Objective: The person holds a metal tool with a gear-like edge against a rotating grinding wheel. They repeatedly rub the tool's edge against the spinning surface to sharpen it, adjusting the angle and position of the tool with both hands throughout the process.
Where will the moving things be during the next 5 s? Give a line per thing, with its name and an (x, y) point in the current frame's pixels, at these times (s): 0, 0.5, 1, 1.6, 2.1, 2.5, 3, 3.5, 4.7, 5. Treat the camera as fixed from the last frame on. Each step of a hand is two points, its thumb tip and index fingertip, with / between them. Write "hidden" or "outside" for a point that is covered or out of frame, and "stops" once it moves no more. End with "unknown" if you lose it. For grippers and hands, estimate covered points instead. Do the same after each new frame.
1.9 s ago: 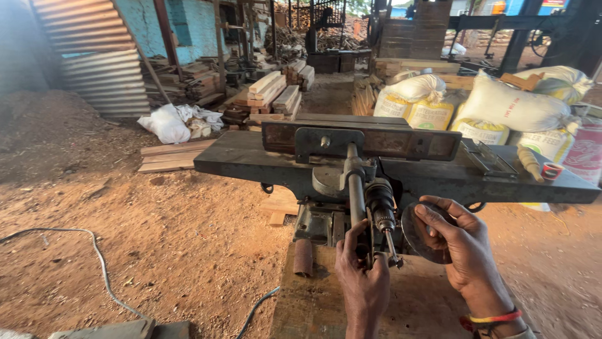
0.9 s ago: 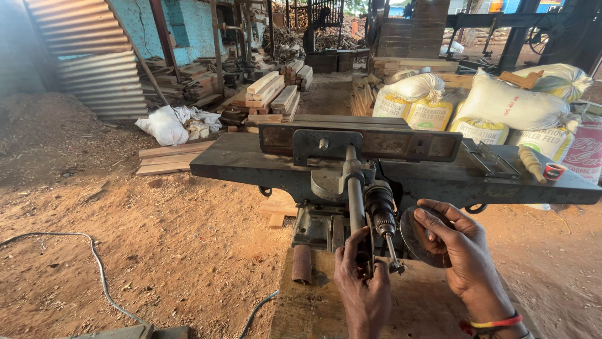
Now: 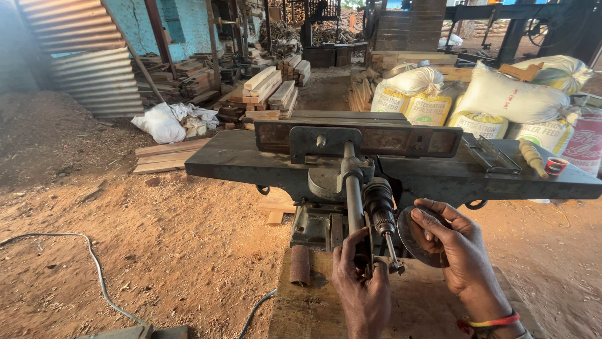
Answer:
round dark grinding disc: (424, 236) (415, 236) (478, 207) (450, 219) (424, 232) (424, 231) (413, 235) (402, 230) (384, 228) (380, 224)
toothed circular saw blade: (369, 243) (369, 244) (370, 245) (369, 244) (369, 244) (371, 247) (368, 246) (365, 247) (356, 248) (356, 249)
left hand: (376, 264)/(367, 233) (377, 264)/(367, 232) (377, 264)/(368, 235) (377, 263)/(367, 234) (377, 265)/(367, 233) (377, 264)/(366, 231) (374, 258)/(365, 230) (371, 259)/(362, 229) (360, 258)/(353, 224) (361, 262)/(353, 224)
right hand: (419, 216)/(416, 207) (409, 216)/(407, 206) (486, 190)/(488, 185) (454, 201)/(456, 193) (422, 212)/(418, 203) (421, 210)/(421, 199) (406, 218)/(407, 202) (397, 213)/(398, 198) (374, 209)/(378, 194) (370, 205)/(373, 193)

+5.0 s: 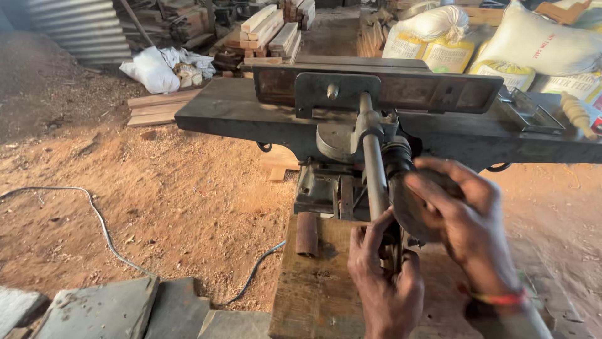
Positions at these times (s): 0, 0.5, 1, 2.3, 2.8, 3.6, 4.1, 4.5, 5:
round dark grinding disc: (425, 204) (432, 206) (438, 212) (436, 206) (443, 216) (429, 201) (444, 220) (442, 216) (441, 211)
toothed circular saw blade: (398, 237) (402, 237) (407, 239) (409, 236) (409, 235) (404, 235) (406, 234) stops
left hand: (403, 254)/(394, 206) (409, 252)/(396, 210) (414, 253)/(403, 212) (417, 251)/(406, 211) (415, 245)/(402, 209) (410, 253)/(403, 212) (412, 251)/(401, 210) (414, 249)/(403, 213) (415, 251)/(406, 212)
right hand: (414, 180)/(417, 164) (425, 187)/(425, 170) (427, 187)/(429, 170) (427, 181)/(428, 166) (430, 186)/(428, 171) (423, 178)/(423, 162) (430, 190)/(430, 176) (431, 192)/(431, 177) (433, 186)/(431, 174)

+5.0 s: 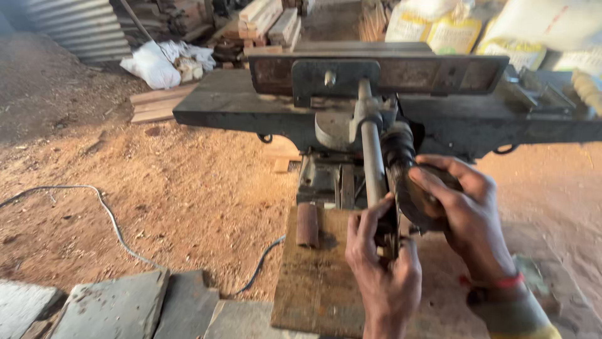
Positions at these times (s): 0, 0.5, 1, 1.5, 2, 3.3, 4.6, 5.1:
round dark grinding disc: (427, 197) (416, 184) (424, 200) (411, 182) (412, 189) (424, 222) (442, 211) (430, 208)
toothed circular saw blade: (394, 219) (396, 224) (389, 218) (387, 220) (386, 221) (390, 240) (387, 234) (384, 227)
left hand: (399, 238)/(390, 199) (401, 243)/(394, 201) (393, 229)/(385, 195) (393, 241)/(386, 199) (391, 240)/(384, 200) (422, 270)/(385, 202) (390, 245)/(381, 205) (389, 253)/(376, 201)
right hand: (419, 172)/(417, 160) (407, 165)/(406, 150) (411, 171)/(412, 155) (404, 161)/(404, 146) (404, 163)/(408, 149) (417, 202)/(419, 186) (434, 192)/(445, 173) (416, 187)/(425, 164)

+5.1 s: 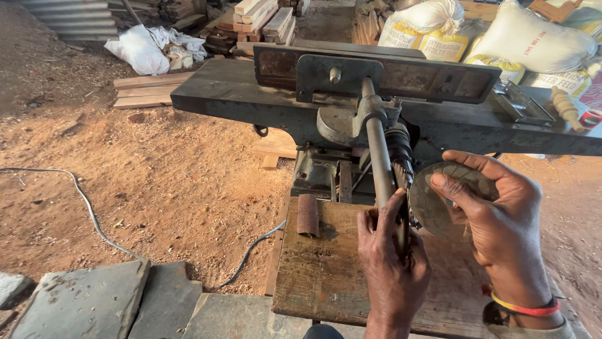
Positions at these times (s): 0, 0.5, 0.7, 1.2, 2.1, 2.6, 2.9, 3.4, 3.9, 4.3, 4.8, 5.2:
round dark grinding disc: (451, 200) (433, 179) (446, 200) (431, 178) (442, 188) (444, 192) (439, 189) (448, 192) (438, 184) (440, 192) (436, 179) (429, 179)
right hand: (438, 179)/(447, 157) (424, 165)/(436, 145) (433, 173)/(443, 151) (422, 157)/(430, 138) (431, 171)/(438, 152) (431, 170)/(437, 152) (429, 167)/(435, 149) (432, 170)/(438, 151) (427, 161)/(433, 145) (426, 166)/(433, 150) (425, 163)/(432, 145) (420, 158)/(425, 140)

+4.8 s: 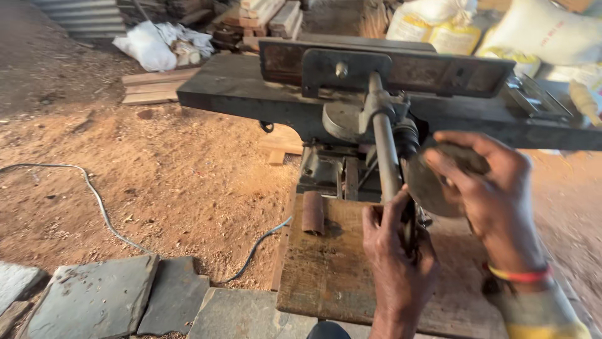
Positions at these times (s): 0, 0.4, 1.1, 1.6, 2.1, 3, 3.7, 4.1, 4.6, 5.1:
round dark grinding disc: (446, 180) (439, 179) (435, 184) (457, 199) (441, 180) (460, 197) (457, 197) (449, 181) stops
left hand: (413, 240)/(405, 186) (411, 243)/(405, 192) (411, 242)/(404, 193) (417, 245)/(409, 194) (417, 245)/(407, 198) (417, 244)/(411, 191) (417, 241)/(410, 190) (416, 232)/(408, 188) (409, 237)/(402, 187) (412, 234)/(402, 187)
right hand: (435, 163)/(442, 145) (430, 158)/(435, 140) (425, 159)/(430, 142) (441, 171)/(449, 153) (432, 157)/(438, 141) (443, 170)/(450, 154) (442, 169)/(449, 152) (440, 162)/(446, 146) (434, 162)/(440, 145) (433, 162)/(441, 143)

